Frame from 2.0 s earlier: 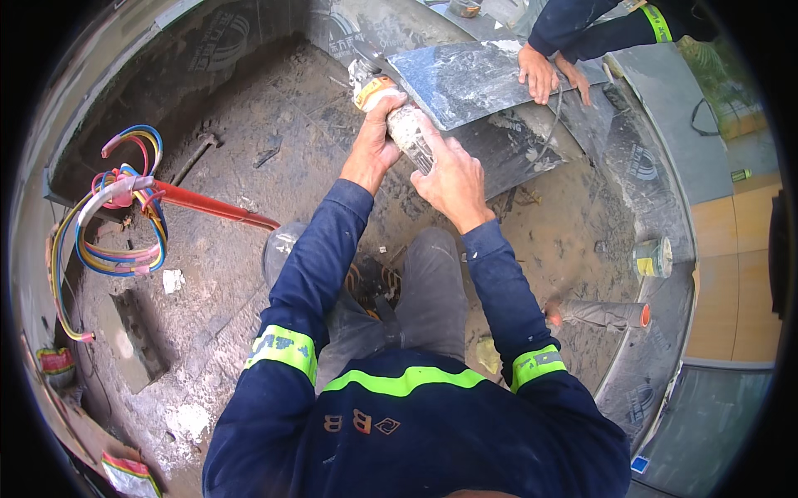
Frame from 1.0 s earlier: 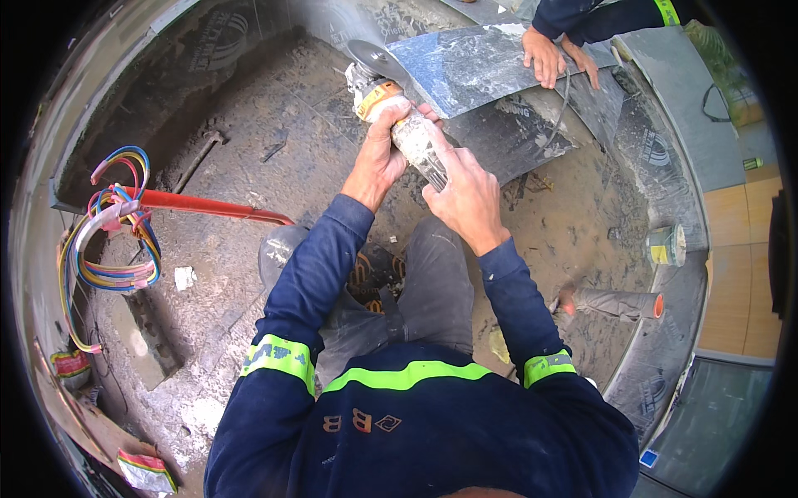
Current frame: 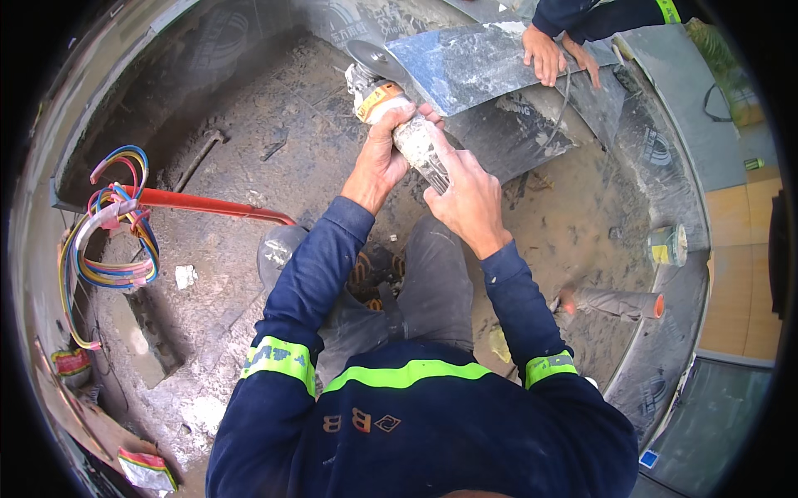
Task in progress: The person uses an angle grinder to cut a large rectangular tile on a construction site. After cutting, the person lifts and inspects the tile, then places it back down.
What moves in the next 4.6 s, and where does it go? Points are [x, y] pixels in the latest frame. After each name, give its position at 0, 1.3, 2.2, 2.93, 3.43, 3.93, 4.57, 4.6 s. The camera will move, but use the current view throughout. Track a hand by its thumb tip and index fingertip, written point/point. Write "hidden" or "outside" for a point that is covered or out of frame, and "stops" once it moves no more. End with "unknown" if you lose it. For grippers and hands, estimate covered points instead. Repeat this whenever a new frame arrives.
left hand: [406, 110]/[413, 105] [411, 109]/[417, 104] [402, 89]/[404, 84] [410, 105]/[414, 101] [404, 89]/[404, 83] [414, 112]/[425, 108] [406, 94]/[408, 88] [406, 94]/[408, 88]
right hand: [434, 191]/[438, 132] [435, 192]/[438, 130] [425, 170]/[430, 108] [434, 186]/[439, 120] [426, 169]/[430, 105] [437, 193]/[443, 128] [429, 175]/[432, 111] [428, 174]/[433, 111]

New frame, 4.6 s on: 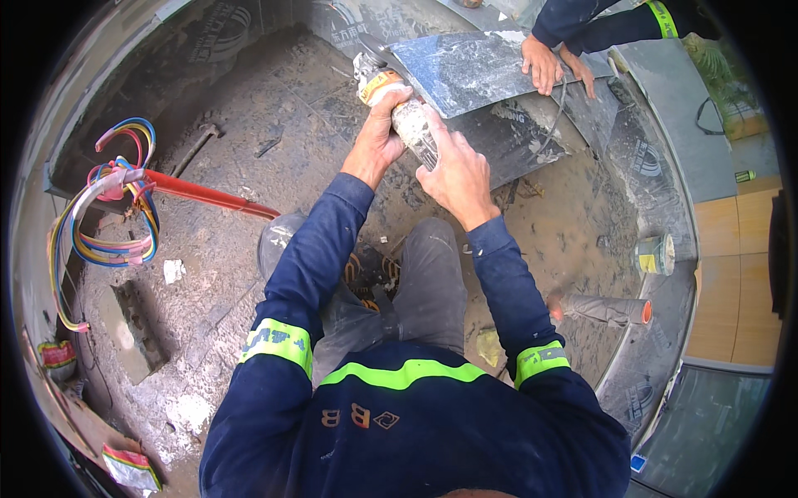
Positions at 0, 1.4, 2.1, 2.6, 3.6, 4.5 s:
dusty yellow angle grinder: [399, 106] [400, 107] [406, 120] [410, 128] [400, 107] [409, 128]
left hand: [407, 91]/[409, 86] [406, 96]/[411, 89] [413, 111]/[421, 108] [419, 120]/[426, 112] [409, 97]/[412, 92] [420, 118]/[428, 112]
right hand: [425, 170]/[433, 108] [427, 171]/[435, 109] [435, 188]/[443, 127] [437, 197]/[449, 134] [427, 173]/[436, 110] [437, 197]/[449, 135]

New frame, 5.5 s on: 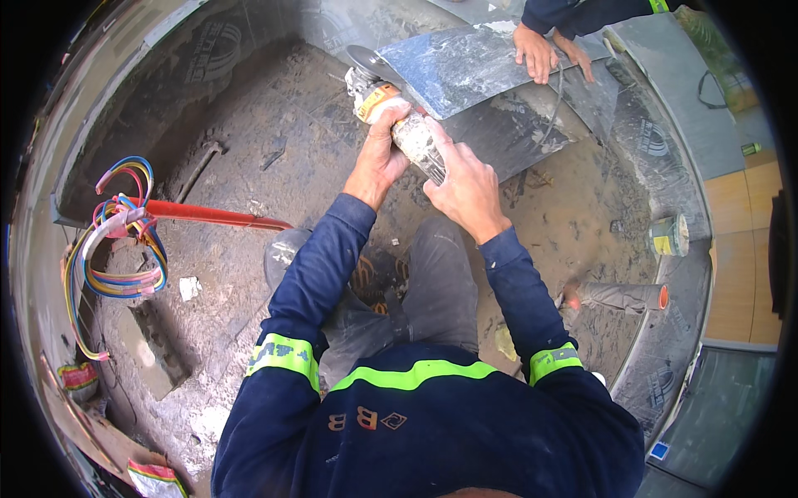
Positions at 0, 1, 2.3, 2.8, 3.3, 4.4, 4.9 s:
dusty yellow angle grinder: [398, 118] [407, 132] [409, 134] [401, 121] [398, 117] [404, 127] [401, 119]
left hand: [405, 107]/[408, 101] [413, 126]/[421, 119] [417, 127]/[425, 122] [407, 111]/[411, 106] [407, 105]/[410, 100] [412, 116]/[422, 112] [406, 108]/[412, 103]
right hand: [431, 183]/[433, 119] [438, 201]/[445, 137] [444, 202]/[448, 139] [433, 187]/[437, 121] [430, 182]/[432, 118] [440, 195]/[444, 131] [430, 183]/[436, 120]

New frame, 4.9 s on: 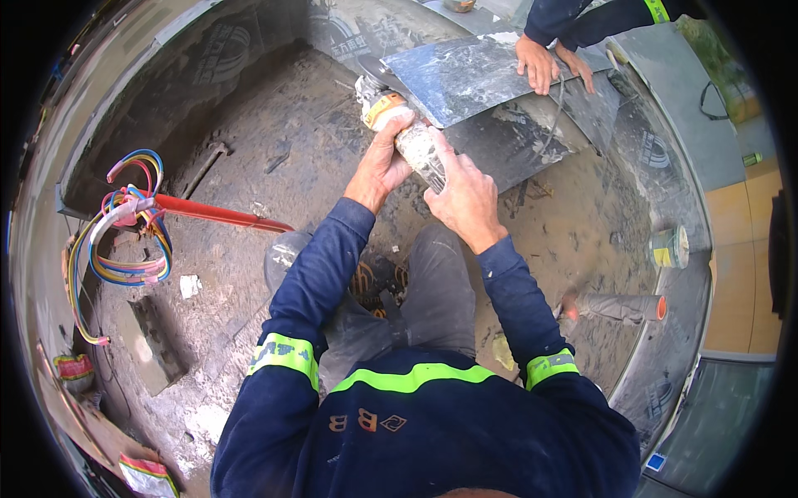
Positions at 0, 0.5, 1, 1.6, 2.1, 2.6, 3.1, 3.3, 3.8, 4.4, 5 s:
dusty yellow angle grinder: [403, 128] [416, 148] [406, 132] [410, 140] [416, 148] [407, 132] [408, 128] [412, 139] [415, 146] [415, 144] [411, 135]
left hand: [408, 117]/[415, 113] [424, 145]/[434, 134] [412, 125]/[421, 118] [419, 133]/[430, 125] [426, 142]/[436, 134] [423, 126]/[430, 120] [422, 119]/[426, 114] [423, 128]/[439, 127] [426, 139]/[433, 131] [426, 136]/[437, 132] [420, 125]/[426, 114]
right hand: [430, 192]/[437, 129] [450, 214]/[454, 155] [437, 198]/[442, 134] [443, 204]/[448, 141] [454, 215]/[457, 155] [448, 195]/[449, 132] [446, 193]/[448, 129] [444, 199]/[448, 136] [448, 211]/[454, 147] [452, 209]/[455, 146] [444, 198]/[447, 134]

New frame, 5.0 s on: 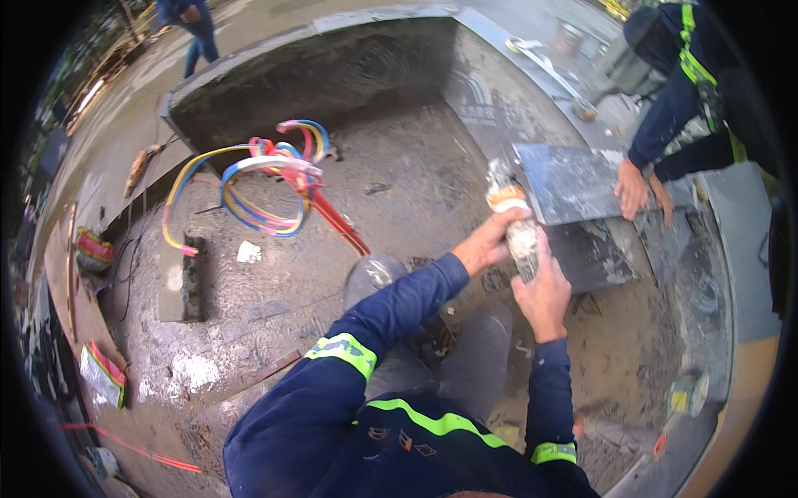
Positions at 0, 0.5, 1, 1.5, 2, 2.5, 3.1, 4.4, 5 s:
dusty yellow angle grinder: [515, 218] [517, 228] [519, 235] [516, 216] [520, 240] [516, 218] [519, 235] [519, 239] [517, 227]
left hand: [526, 212]/[532, 205] [527, 227]/[535, 224] [530, 234]/[538, 230] [524, 210]/[532, 207] [530, 238]/[537, 236] [527, 213]/[533, 212] [530, 231]/[535, 229] [528, 237]/[534, 235] [531, 222]/[535, 222]
right hand: [521, 280]/[544, 228] [524, 296]/[545, 245] [524, 299]/[549, 248] [517, 281]/[543, 229] [527, 305]/[550, 255] [520, 284]/[544, 233] [524, 299]/[551, 247] [525, 306]/[550, 254] [521, 293]/[541, 244]

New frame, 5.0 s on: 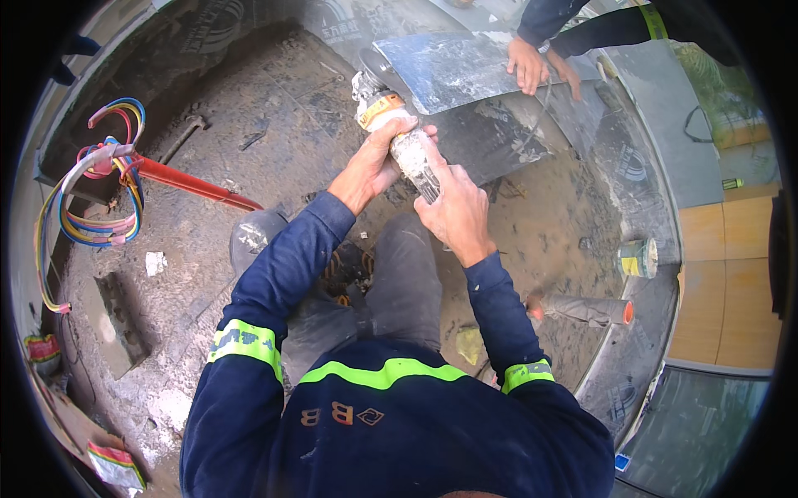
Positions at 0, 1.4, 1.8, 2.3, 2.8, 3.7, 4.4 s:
dusty yellow angle grinder: [397, 129] [396, 128] [409, 149] [412, 155] [398, 129] [398, 131] [405, 140]
left hand: [411, 120]/[417, 119] [410, 117]/[415, 116] [420, 142]/[426, 141] [425, 148]/[430, 145] [412, 118]/[417, 118] [414, 121]/[419, 122] [416, 132]/[422, 132]
right hand: [423, 200]/[430, 141] [422, 197]/[430, 136] [438, 219]/[444, 159] [441, 222]/[447, 163] [424, 199]/[431, 140] [425, 203]/[434, 142] [433, 213]/[440, 151]

